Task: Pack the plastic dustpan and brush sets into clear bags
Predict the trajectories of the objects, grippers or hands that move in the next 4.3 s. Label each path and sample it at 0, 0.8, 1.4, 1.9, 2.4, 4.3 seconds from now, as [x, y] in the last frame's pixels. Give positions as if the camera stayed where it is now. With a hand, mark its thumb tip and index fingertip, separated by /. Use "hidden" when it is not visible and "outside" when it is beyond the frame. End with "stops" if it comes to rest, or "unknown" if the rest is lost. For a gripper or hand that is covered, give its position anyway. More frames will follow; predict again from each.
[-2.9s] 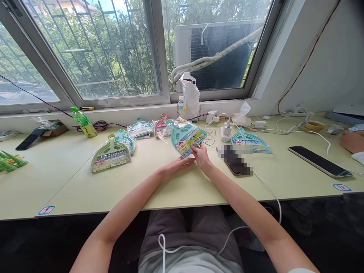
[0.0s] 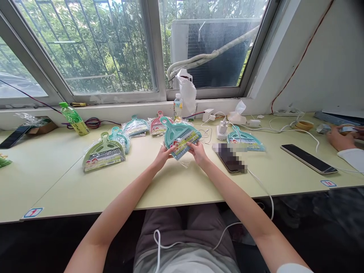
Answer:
teal dustpan and brush set in clear bag: [181, 138] [172, 139] [177, 143] [178, 143] [176, 137] [247, 140]
left hand: [177, 146]/[176, 143] [164, 146]/[166, 142] [171, 153]/[173, 149] [173, 147]/[171, 138] [169, 141]/[164, 136] [175, 149]/[177, 152]
right hand: [186, 142]/[190, 139] [195, 143]/[191, 134] [190, 139]/[188, 140] [190, 143]/[190, 141] [188, 142]/[192, 141] [256, 144]/[261, 143]

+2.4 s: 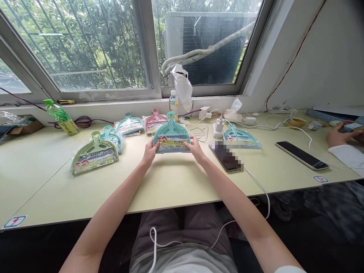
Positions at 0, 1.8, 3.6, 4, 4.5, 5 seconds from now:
teal dustpan and brush set in clear bag: [172, 136] [241, 137] stops
green dustpan: [95, 153] [95, 153] [95, 153] [161, 156] [172, 144] [168, 136]
green hand brush with grey bristles: [95, 155] [95, 155] [95, 155] [161, 156] [172, 146] [169, 137]
colorful paper label card: [95, 162] [95, 162] [95, 162] [161, 163] [173, 155] [172, 144]
clear plastic bag: [95, 155] [95, 155] [95, 155] [161, 156] [172, 146] [168, 137]
left hand: [164, 141]/[159, 135] [170, 149]/[172, 152] [118, 145]/[116, 144] [156, 148]/[151, 142] [164, 147]/[165, 145] [161, 144]/[161, 140]
right hand: [183, 141]/[188, 140] [252, 142]/[256, 141] [171, 158]/[166, 161] [174, 156]/[169, 148] [187, 141]/[183, 139] [176, 150]/[172, 153]

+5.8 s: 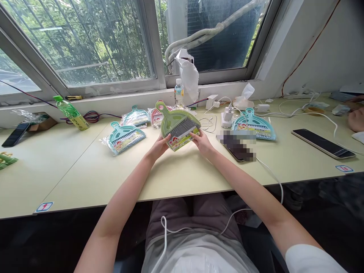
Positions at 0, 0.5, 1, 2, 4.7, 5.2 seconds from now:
green dustpan: [180, 127] [180, 134] [177, 139] [183, 139] [167, 135] [169, 135]
green hand brush with grey bristles: [181, 128] [181, 135] [179, 140] [184, 140] [168, 138] [169, 138]
colorful paper label card: [184, 137] [185, 141] [185, 144] [188, 143] [202, 132] [202, 132]
clear plastic bag: [180, 129] [176, 134] [163, 136] [105, 120] [117, 137] [117, 137]
left hand: [171, 134]/[174, 127] [155, 125]/[161, 131] [144, 125]/[148, 127] [115, 135]/[102, 135] [156, 133]/[157, 131] [157, 133]/[158, 131]
right hand: [190, 133]/[192, 129] [186, 135]/[191, 131] [186, 138]/[189, 132] [189, 136]/[193, 135] [169, 180]/[177, 196] unknown

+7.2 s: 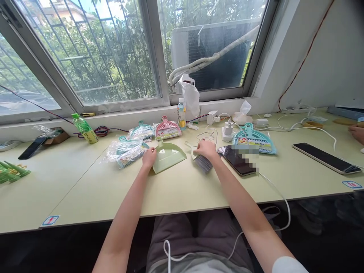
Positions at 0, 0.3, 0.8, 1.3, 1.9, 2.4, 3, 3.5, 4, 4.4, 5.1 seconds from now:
green dustpan: [168, 155] [167, 157] [183, 164] [185, 165] [186, 163] [188, 164] [184, 153] [169, 147] [167, 148] [165, 148] [175, 152]
green hand brush with grey bristles: [200, 159] [199, 160] [188, 164] [183, 167] [184, 167] [187, 166] [185, 157] [170, 149] [167, 150] [165, 151] [175, 155]
colorful paper label card: [204, 146] [204, 146] [204, 146] [204, 146] [204, 146] [204, 146] [204, 146] [200, 140] [187, 153] [192, 148] [179, 147]
left hand: [155, 150]/[157, 150] [154, 151]/[155, 150] [173, 152]/[172, 159] [166, 155]/[172, 150] [169, 157]/[174, 153] [170, 156]/[175, 154] [181, 153]/[177, 144] [167, 148]/[159, 142] unknown
right hand: [194, 150]/[198, 150] [193, 153]/[197, 151] [183, 152]/[185, 151] [176, 157]/[180, 157] [175, 157]/[177, 157] [176, 159]/[179, 157] [181, 146]/[181, 146] [192, 150]/[192, 144] [187, 153]/[188, 149] [198, 148]/[195, 141] [185, 147]/[182, 139]

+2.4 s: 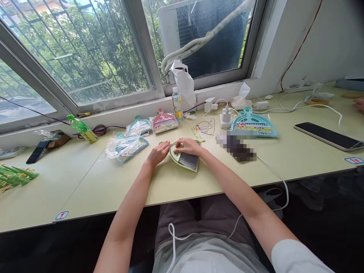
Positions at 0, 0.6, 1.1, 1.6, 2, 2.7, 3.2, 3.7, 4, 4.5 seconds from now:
green dustpan: [185, 155] [181, 145] [166, 140] [164, 141] [162, 142] [173, 144] [170, 142] [167, 138] stops
green hand brush with grey bristles: [185, 157] [182, 148] [167, 142] [164, 143] [163, 145] [173, 147] [170, 143] [167, 139] stops
colorful paper label card: [198, 134] [198, 134] [196, 129] [184, 144] [188, 139] [173, 139] [173, 146] [171, 142] [174, 141] [174, 142]
left hand: [168, 149]/[172, 146] [177, 144]/[174, 136] [164, 141]/[155, 136] unknown
right hand: [174, 151]/[176, 149] [177, 138]/[177, 137] [190, 141]/[189, 134] [185, 144]/[186, 140] [195, 138]/[192, 131] [181, 138]/[178, 130] [181, 142]/[178, 131] [174, 142]/[177, 137] [176, 142]/[178, 139] [177, 142]/[179, 139]

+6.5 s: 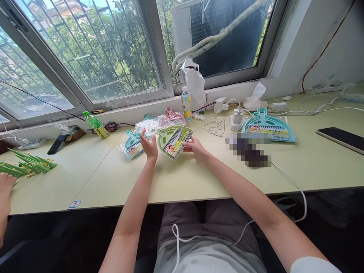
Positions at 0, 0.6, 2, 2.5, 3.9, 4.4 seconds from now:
green dustpan: [174, 141] [174, 140] [178, 136] [179, 132] [182, 129] [184, 131]
green hand brush with grey bristles: [175, 141] [175, 139] [179, 136] [180, 134] [183, 130] [184, 132]
colorful paper label card: [179, 143] [179, 142] [182, 139] [184, 137] [187, 135] [186, 140]
clear plastic bag: [150, 127] [150, 125] [173, 132] [178, 130] [180, 128] [184, 132]
left hand: [154, 135]/[148, 130] [154, 134]/[153, 130] [167, 142]/[172, 143] [177, 142]/[182, 140] [180, 140]/[190, 140] [180, 145]/[182, 141]
right hand: [182, 144]/[184, 139] [182, 142]/[185, 136] [183, 140]/[188, 136] [185, 137]/[190, 133] [188, 136]/[192, 133] [196, 132]/[196, 134]

